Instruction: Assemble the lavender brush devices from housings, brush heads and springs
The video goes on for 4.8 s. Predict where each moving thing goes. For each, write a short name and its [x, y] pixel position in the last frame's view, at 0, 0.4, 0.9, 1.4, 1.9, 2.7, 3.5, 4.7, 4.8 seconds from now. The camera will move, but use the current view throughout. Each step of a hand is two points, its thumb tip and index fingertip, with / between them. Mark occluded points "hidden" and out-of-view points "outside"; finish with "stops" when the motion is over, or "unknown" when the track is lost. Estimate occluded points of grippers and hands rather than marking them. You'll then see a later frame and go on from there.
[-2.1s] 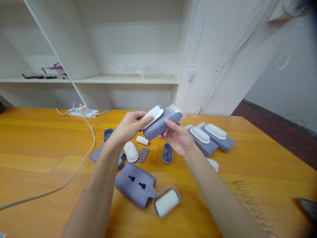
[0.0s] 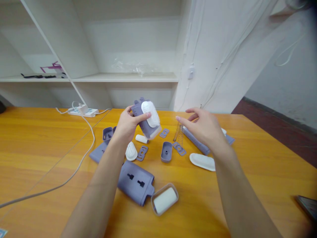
lavender housing with white brush head: [147, 119] [152, 124] [159, 131] [158, 135] stops
lavender oval end cap: [166, 151] [166, 151] [166, 151] [166, 151] [166, 151] [166, 151] [166, 151] [170, 139] [170, 137]
long metal coil spring: [179, 134] [181, 132] [193, 114] [173, 109] [162, 115] [163, 119] [163, 112] [188, 111] [188, 109]
lavender slotted plate: [179, 149] [177, 144] [175, 117] [158, 108] [145, 109] [147, 111] [161, 100] [193, 94] [193, 93]
left hand: [151, 114]/[142, 106] [159, 127]/[151, 112] [163, 135]/[158, 120] [159, 124]/[155, 107] [153, 110]/[151, 109] [158, 114]/[154, 108] [160, 124]/[160, 117] [169, 148]/[166, 146] [169, 143]/[165, 141]
right hand: [177, 119]/[183, 114] [180, 130]/[183, 133] [189, 112]/[192, 111] [187, 108]/[187, 106] [168, 113]/[167, 111] [161, 123]/[161, 118] [168, 116]/[168, 116] [184, 107]/[185, 111] [184, 106]/[184, 111]

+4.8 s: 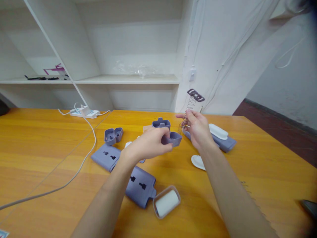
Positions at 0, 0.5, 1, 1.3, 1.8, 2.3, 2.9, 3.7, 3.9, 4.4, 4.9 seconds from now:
lavender oval end cap: [172, 139] [161, 114] [161, 118] [159, 119] [158, 118] [158, 119] [158, 120] [164, 120] [159, 116] [144, 110] [142, 110]
long metal coil spring: [190, 111] [196, 107] [188, 113] [187, 113] [186, 115] [186, 116] [185, 115] [188, 114] [186, 113] [164, 107] [165, 112]
lavender slotted plate: [196, 95] [217, 96] [213, 112] [211, 112] [211, 114] [212, 115] [209, 113] [208, 112] [209, 112] [183, 107] [183, 113]
left hand: [171, 145]/[167, 143] [158, 108]/[159, 110] [157, 109]/[162, 109] [157, 110]/[162, 107] [153, 110]/[163, 109] [154, 111]/[165, 112] [155, 111]/[165, 113] [165, 111]/[165, 106] [160, 108]/[161, 104] [144, 101]/[143, 103] [143, 101]/[143, 103]
right hand: [186, 108]/[186, 112] [185, 107]/[185, 109] [173, 113]/[175, 111] [170, 116]/[173, 112] [168, 118]/[171, 113] [168, 117]/[170, 113] [167, 118]/[169, 114] [168, 117]/[172, 116] [170, 115]/[171, 112] [191, 104]/[183, 103] [179, 123]/[179, 106]

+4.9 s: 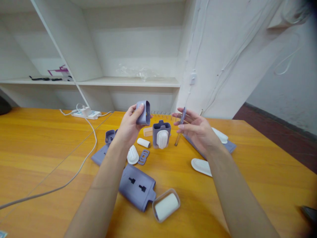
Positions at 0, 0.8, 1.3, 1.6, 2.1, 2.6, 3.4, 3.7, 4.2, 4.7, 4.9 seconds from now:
lavender oval end cap: [143, 113] [145, 114] [141, 109] [139, 108] [167, 127] [189, 151] [190, 159] [193, 155] [193, 155] [195, 156] [197, 157]
long metal coil spring: [165, 116] [167, 112] [166, 108] [166, 103] [175, 105] [184, 138] [174, 129] [178, 130] [180, 130] [181, 128] [182, 127]
lavender slotted plate: [183, 117] [186, 112] [185, 113] [191, 110] [195, 107] [175, 121] [160, 129] [164, 129] [166, 124] [169, 122] [170, 123]
left hand: [145, 105]/[144, 106] [146, 105]/[148, 107] [142, 100]/[139, 100] [142, 99]/[133, 98] [178, 125]/[162, 117] [177, 120]/[172, 120] [162, 113]/[161, 122] [168, 115]/[167, 124] [169, 123]/[174, 123] [173, 127]/[179, 121] [173, 128]/[178, 121]
right hand: [179, 127]/[180, 110] [182, 120]/[179, 110] [186, 117]/[180, 113] [193, 113]/[184, 110] [196, 106]/[188, 109] [176, 122]/[173, 131] [166, 130]/[163, 125] [168, 132]/[163, 124] [169, 131]/[165, 123] [172, 126]/[169, 124] [173, 126]/[169, 127]

